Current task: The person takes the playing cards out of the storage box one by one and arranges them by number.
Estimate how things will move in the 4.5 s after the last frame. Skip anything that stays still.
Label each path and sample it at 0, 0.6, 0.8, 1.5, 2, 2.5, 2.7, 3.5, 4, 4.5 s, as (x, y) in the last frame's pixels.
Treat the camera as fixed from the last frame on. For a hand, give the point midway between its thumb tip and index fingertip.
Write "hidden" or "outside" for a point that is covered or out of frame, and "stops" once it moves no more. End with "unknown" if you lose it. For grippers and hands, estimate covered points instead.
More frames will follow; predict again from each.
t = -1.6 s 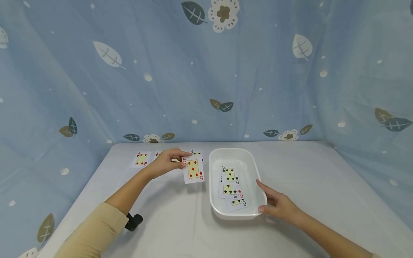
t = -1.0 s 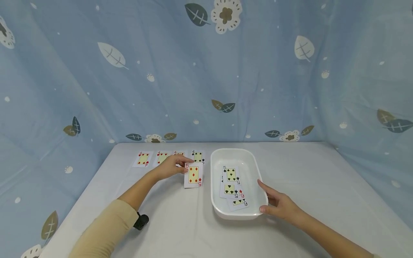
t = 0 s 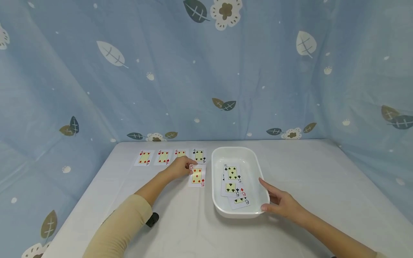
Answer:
left hand: (193, 170) (192, 171) (193, 171) (206, 159) (219, 155) (231, 160) (234, 165) (230, 172) stops

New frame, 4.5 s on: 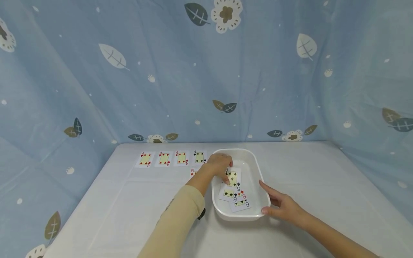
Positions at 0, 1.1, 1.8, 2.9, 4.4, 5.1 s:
five of spades card: (232, 179) (236, 164) (234, 157) (206, 158) (177, 173) (177, 175)
left hand: (230, 176) (231, 158) (227, 150) (199, 151) (172, 165) (172, 170)

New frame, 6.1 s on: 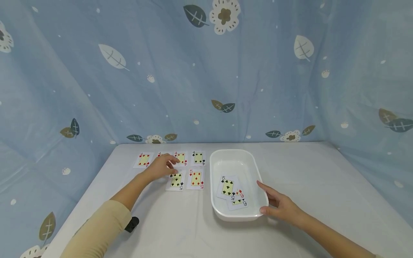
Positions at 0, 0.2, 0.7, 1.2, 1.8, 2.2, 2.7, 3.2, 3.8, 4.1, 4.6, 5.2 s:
five of clubs card: (227, 187) (227, 187) (227, 187) (227, 187) (227, 187) (227, 187) (228, 188) (230, 188) (231, 184) (233, 180) (235, 175) (231, 168)
left hand: (176, 169) (179, 166) (192, 163) (208, 162) (229, 171) (234, 178) (232, 188) (231, 188) (232, 176) (234, 172) (234, 167) (230, 161)

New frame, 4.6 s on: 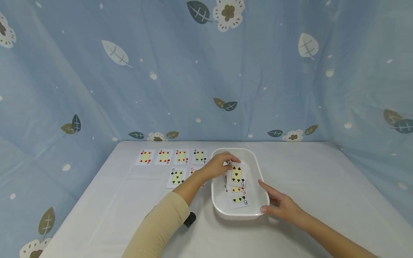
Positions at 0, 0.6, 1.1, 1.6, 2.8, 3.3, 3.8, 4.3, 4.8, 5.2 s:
five of clubs card: (236, 174) (233, 167) (224, 156) (208, 153) (161, 166) (152, 173) (155, 175) (156, 176) stops
left hand: (235, 166) (231, 160) (222, 148) (205, 145) (156, 157) (148, 164) (151, 168) (154, 169) stops

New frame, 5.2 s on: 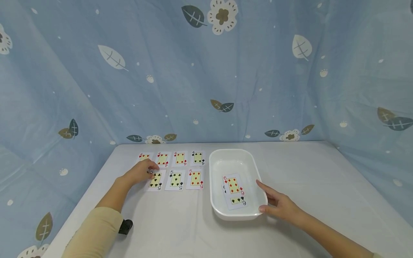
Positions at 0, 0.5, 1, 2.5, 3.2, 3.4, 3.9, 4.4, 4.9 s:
six of diamonds card: (233, 186) (233, 186) (233, 186) (233, 186) (233, 186) (233, 186) (233, 186) (234, 185) (236, 172)
left hand: (153, 175) (158, 168) (169, 162) (222, 168) (233, 178) (233, 180) (230, 183) (229, 182) (233, 166)

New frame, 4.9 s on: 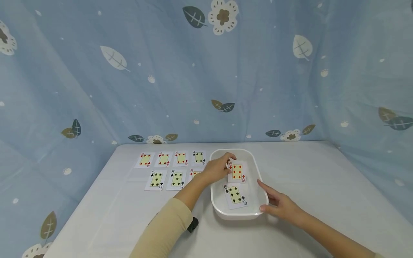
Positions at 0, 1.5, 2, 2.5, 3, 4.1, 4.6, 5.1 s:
six of diamonds card: (237, 172) (234, 171) (229, 177) (213, 186) (193, 203) (194, 207) stops
left hand: (233, 166) (230, 165) (225, 171) (207, 180) (188, 197) (190, 202) (192, 200) (204, 186)

